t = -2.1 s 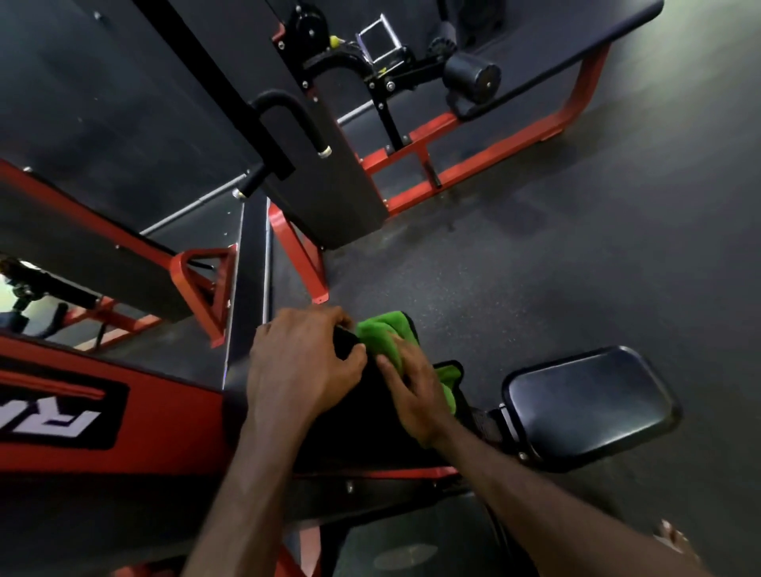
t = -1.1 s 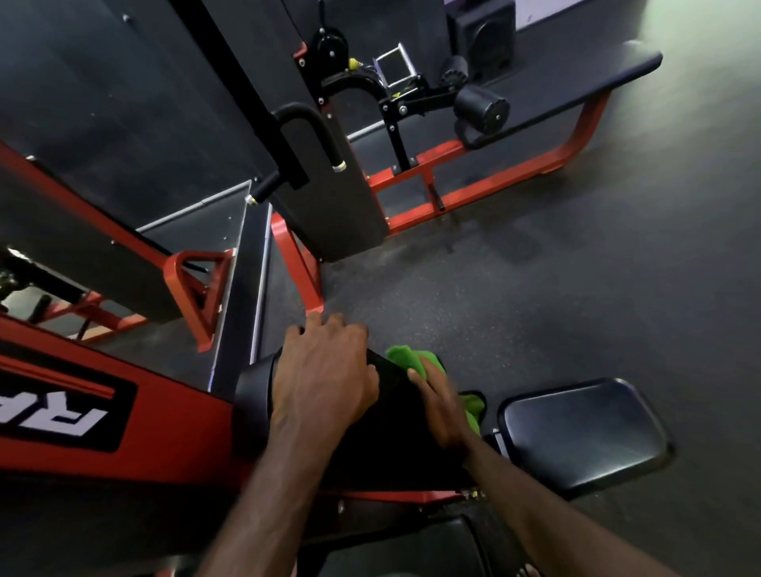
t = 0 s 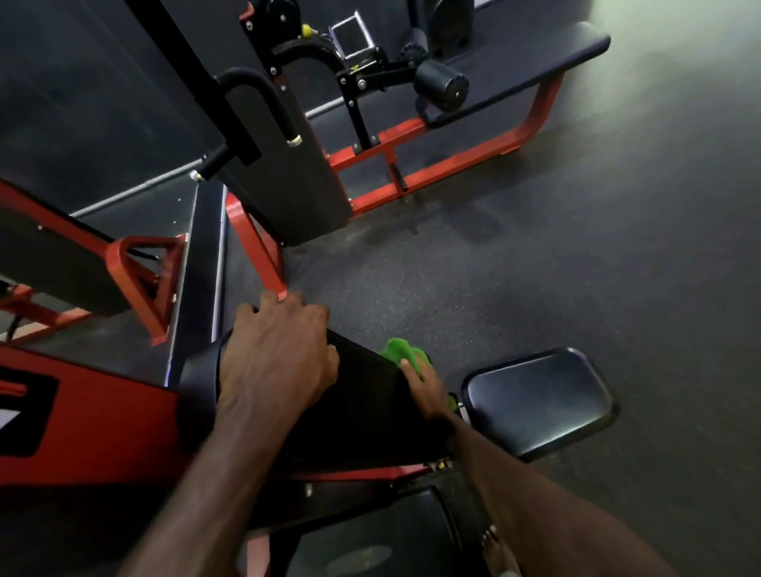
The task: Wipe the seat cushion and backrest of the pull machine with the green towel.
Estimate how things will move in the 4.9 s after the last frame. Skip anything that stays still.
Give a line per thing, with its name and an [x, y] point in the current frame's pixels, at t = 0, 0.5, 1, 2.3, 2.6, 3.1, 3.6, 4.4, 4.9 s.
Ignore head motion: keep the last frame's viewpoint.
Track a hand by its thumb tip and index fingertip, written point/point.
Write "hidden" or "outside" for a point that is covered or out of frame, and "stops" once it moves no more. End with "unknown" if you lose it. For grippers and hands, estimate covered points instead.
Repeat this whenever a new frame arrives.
green towel: [404, 355] [430, 385] [421, 385] [399, 359] [404, 363] [402, 358] [398, 356] [439, 400] [439, 403]
left hand: [340, 339]/[322, 314] [397, 393]/[376, 350] [415, 438]/[394, 376] [395, 386]/[385, 349] [379, 406]/[373, 353] [383, 405]/[368, 350] stops
right hand: [400, 364]/[403, 361] [425, 395]/[418, 398] [418, 400]/[420, 385] [401, 372]/[402, 358] [396, 370]/[396, 356] [399, 370]/[397, 363] [398, 362]/[395, 357] [428, 387]/[425, 403] [433, 401]/[433, 419]

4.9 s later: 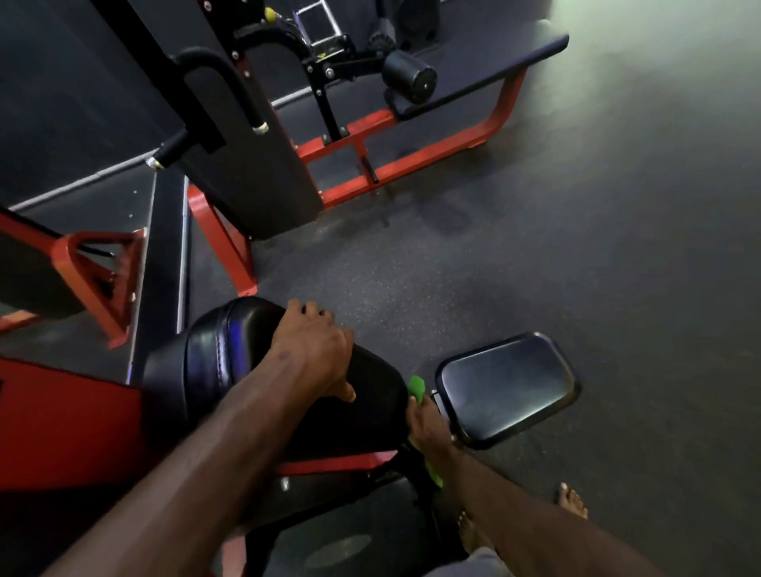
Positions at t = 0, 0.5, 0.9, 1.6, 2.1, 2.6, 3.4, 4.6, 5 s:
green towel: [417, 391] [400, 423] [357, 417] [288, 403] [253, 349] [286, 318] [341, 348] [367, 361] [338, 335]
left hand: [357, 396]/[340, 340] [352, 363]/[343, 344] [303, 325]/[276, 288] [185, 349]/[219, 319] [184, 338]/[196, 344] [242, 306]/[205, 318] [280, 296]/[246, 314] [276, 303]/[278, 307] [271, 292]/[277, 299]
right hand: [412, 389]/[412, 407] [396, 401]/[397, 404] [356, 369]/[352, 389] [265, 452]/[283, 352] [218, 309]/[203, 299] [258, 287]/[246, 316] [296, 321]/[294, 343] [357, 337]/[352, 338] [342, 312]/[338, 318]

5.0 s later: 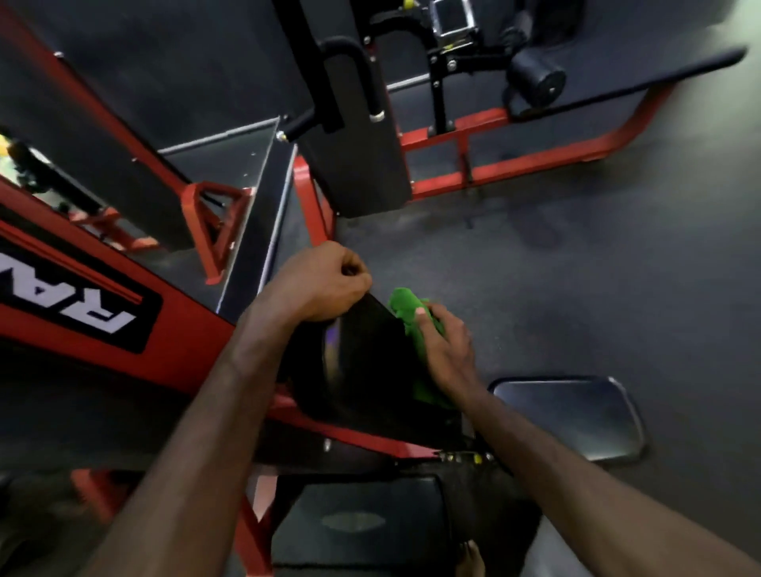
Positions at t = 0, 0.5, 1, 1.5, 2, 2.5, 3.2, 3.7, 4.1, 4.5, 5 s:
green towel: [410, 327] [357, 354] [338, 382] [392, 421] [413, 422] [421, 421] [434, 420] [445, 431] [455, 436] [458, 440] [471, 443]
left hand: [365, 275]/[368, 282] [331, 274]/[347, 277] [331, 285]/[352, 289] [342, 289]/[355, 304] [340, 279]/[358, 292] [341, 282]/[361, 293] [365, 343]/[372, 342] [392, 450]/[373, 399] [398, 445]/[380, 411] [390, 443]/[374, 411] [389, 441]/[371, 414]
right hand: [420, 308]/[413, 312] [365, 330]/[387, 272] [290, 416]/[358, 344] [322, 438]/[415, 384] [347, 423]/[437, 396] [358, 423]/[442, 398] [375, 433]/[451, 404] [395, 439]/[453, 401] [412, 449]/[464, 415] [412, 451]/[458, 428] [467, 449]/[458, 429]

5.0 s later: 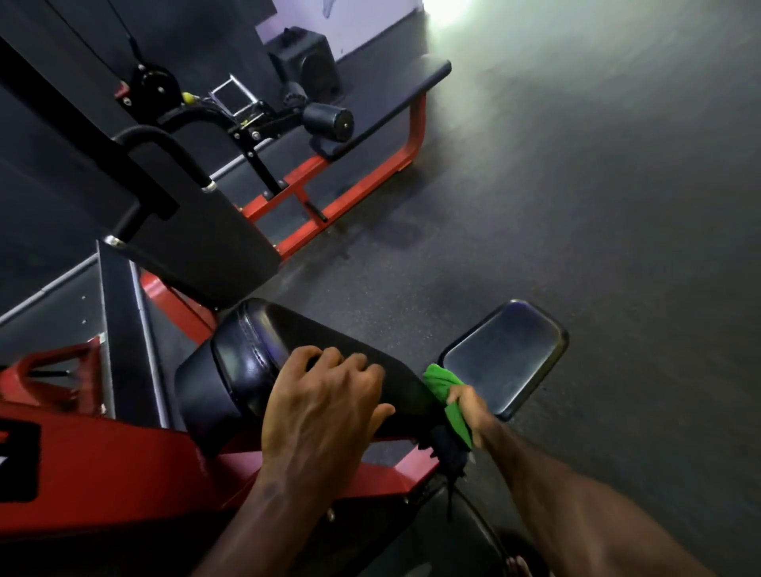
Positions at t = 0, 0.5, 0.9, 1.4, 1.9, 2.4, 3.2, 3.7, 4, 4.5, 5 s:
green towel: [449, 401] [442, 392] [433, 383] [433, 403] [350, 337] [353, 341] [382, 351] [370, 338] [298, 299] [267, 306] [287, 297]
left hand: [382, 414]/[352, 398] [385, 401]/[354, 394] [384, 390]/[351, 387] [383, 386]/[368, 401] [382, 358]/[368, 380] [379, 355]/[363, 378] [383, 363]/[363, 386] [370, 349]/[360, 348] [242, 276]/[252, 295] [209, 296]/[233, 311] [216, 304]/[234, 305]
right hand: [449, 408]/[432, 397] [419, 379]/[421, 382] [421, 377]/[410, 380] [425, 382]/[427, 389] [358, 380]/[341, 359] [363, 375]/[348, 372] [375, 368]/[356, 337] [354, 360]/[332, 350] [285, 310]/[264, 281] [264, 325]/[253, 288] [269, 308]/[269, 303]

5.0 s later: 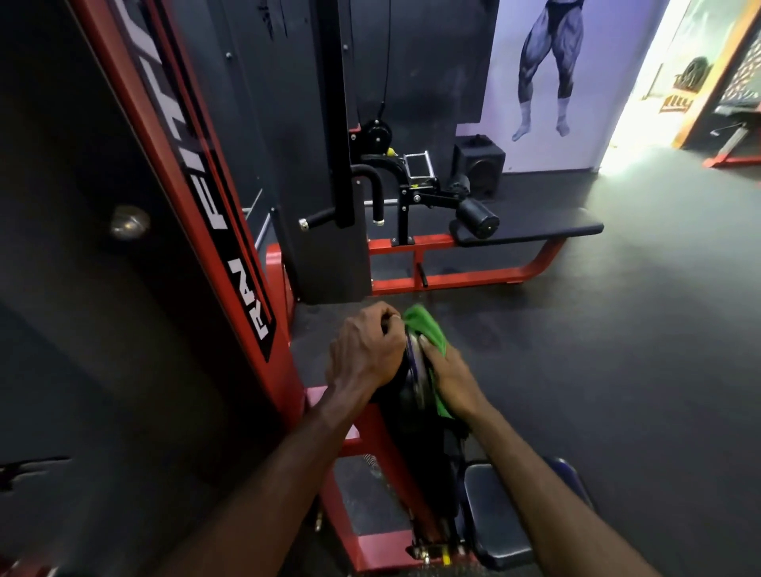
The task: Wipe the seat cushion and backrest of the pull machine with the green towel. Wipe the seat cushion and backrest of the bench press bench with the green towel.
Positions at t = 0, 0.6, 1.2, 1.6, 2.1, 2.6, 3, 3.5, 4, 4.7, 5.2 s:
green towel: [427, 335] [493, 402] [748, 403] outside [715, 225] [630, 169] [594, 165] [549, 158] [513, 153] [482, 162] [466, 170]
left hand: [394, 314]/[398, 321] [500, 341]/[484, 329] [702, 369]/[684, 366] outside/[758, 311] [694, 211]/[686, 217] [621, 153]/[619, 168] [580, 146]/[582, 154] [540, 146]/[541, 150] [507, 142]/[506, 148] [475, 160]/[475, 159] [467, 184]/[448, 190]
right hand: [415, 336]/[408, 331] [491, 374]/[480, 366] [750, 381]/[740, 364] outside [707, 211]/[702, 213] [625, 157]/[621, 159] [588, 157]/[579, 148] [549, 153]/[541, 142] [514, 148]/[509, 141] [483, 162]/[477, 161] [464, 169]/[463, 166]

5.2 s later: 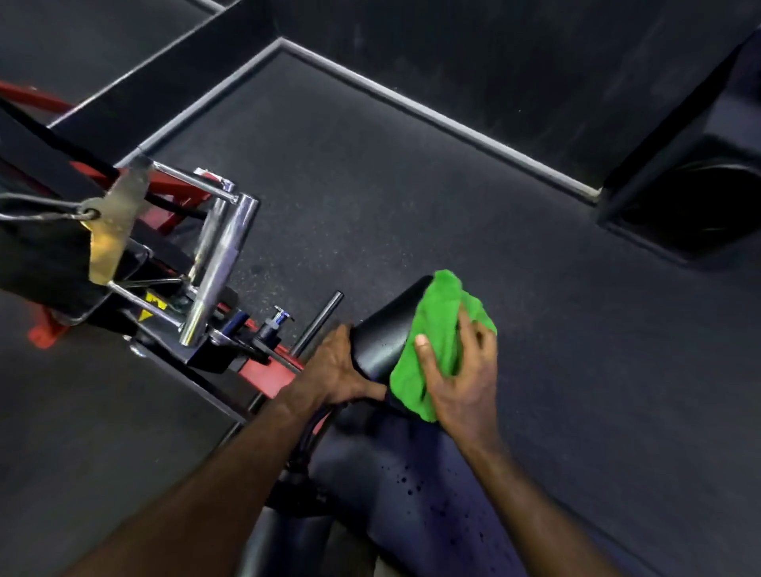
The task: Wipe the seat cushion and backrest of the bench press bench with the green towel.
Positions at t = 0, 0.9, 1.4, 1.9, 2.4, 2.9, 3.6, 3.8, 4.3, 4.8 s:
green towel: [440, 341] [447, 312] [449, 328] [456, 320] [430, 326] [483, 324] [445, 329] [438, 320] [419, 327] [493, 318]
left hand: [394, 399]/[359, 338] [390, 399]/[366, 341] [375, 358]/[360, 339] [363, 344]/[373, 332] [358, 335]/[362, 326] [393, 366]/[383, 322] [383, 334]/[389, 322] [383, 322]/[377, 314] [375, 320]/[376, 323] [420, 370]/[385, 309]
right hand: [422, 340]/[457, 306] [427, 311]/[437, 288] [422, 342]/[427, 309] [429, 325]/[441, 294] [409, 352]/[407, 313] [486, 329]/[499, 311] [421, 345]/[431, 309] [410, 338]/[419, 299] [390, 360]/[388, 316] [491, 334]/[506, 306]

